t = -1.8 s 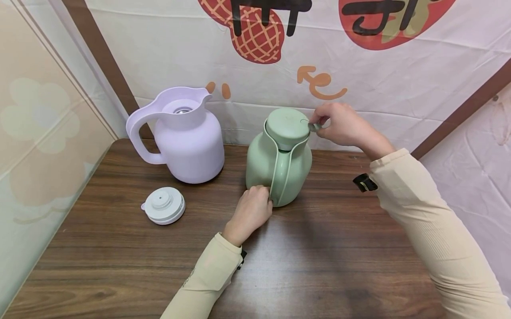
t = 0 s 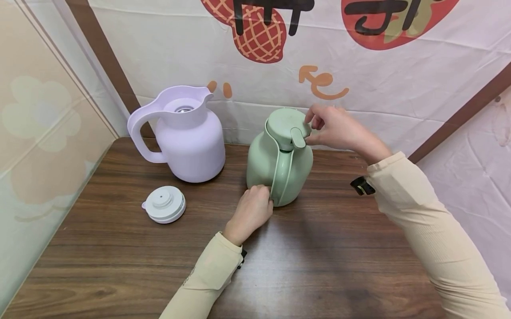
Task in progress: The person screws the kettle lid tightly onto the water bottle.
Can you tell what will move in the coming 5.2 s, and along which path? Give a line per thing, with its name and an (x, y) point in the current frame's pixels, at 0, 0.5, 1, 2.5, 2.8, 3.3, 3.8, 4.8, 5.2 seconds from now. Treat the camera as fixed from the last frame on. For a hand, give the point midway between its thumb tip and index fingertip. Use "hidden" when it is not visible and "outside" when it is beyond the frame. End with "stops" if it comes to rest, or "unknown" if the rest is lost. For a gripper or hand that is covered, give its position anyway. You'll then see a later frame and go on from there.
right hand: (296, 133) (287, 128) (282, 126) (287, 132) stops

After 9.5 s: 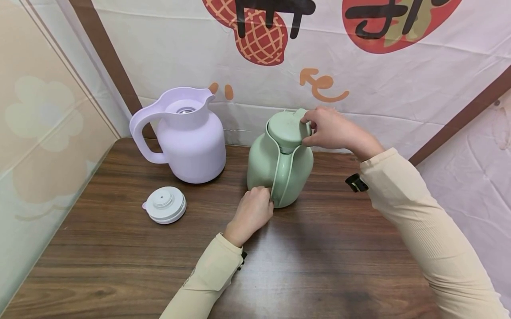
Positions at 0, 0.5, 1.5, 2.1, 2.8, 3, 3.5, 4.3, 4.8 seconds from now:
right hand: (293, 133) (293, 134) (295, 132) (298, 134) (294, 128) (295, 128) (297, 132) (300, 138) (304, 139)

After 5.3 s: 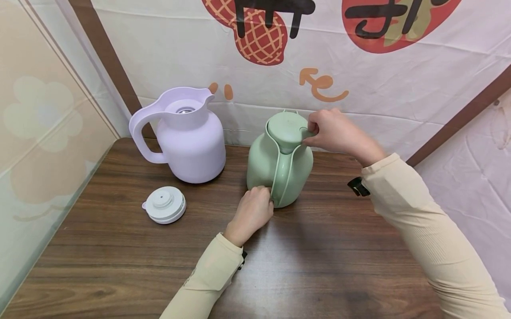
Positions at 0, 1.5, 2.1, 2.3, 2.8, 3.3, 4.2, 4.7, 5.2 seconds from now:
right hand: (302, 139) (296, 141) (293, 142) (292, 142) (293, 141) (293, 140) (290, 140) (275, 145) (274, 145)

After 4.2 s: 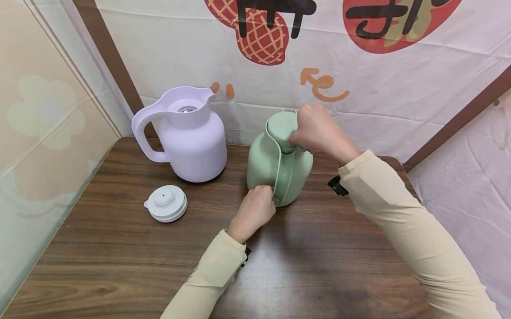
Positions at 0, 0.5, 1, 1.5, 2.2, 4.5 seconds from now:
right hand: (291, 140) (276, 144) (275, 144) (279, 140) stops

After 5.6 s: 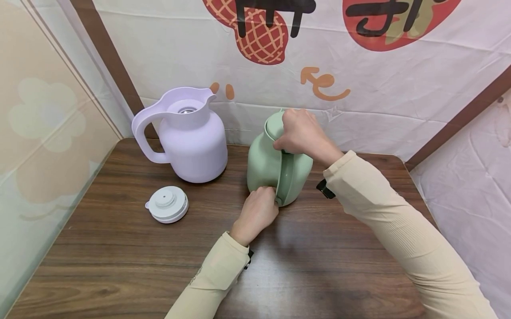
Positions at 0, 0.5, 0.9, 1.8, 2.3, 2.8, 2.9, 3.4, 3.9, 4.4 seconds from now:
left hand: (260, 203) (260, 203) (260, 204) (262, 203) (266, 202) (265, 204) (265, 205) (262, 210) (250, 224) (242, 236)
right hand: (275, 139) (275, 139) (276, 140) (277, 142) (277, 144) (279, 153) (278, 157) (272, 178) (266, 188) (265, 196)

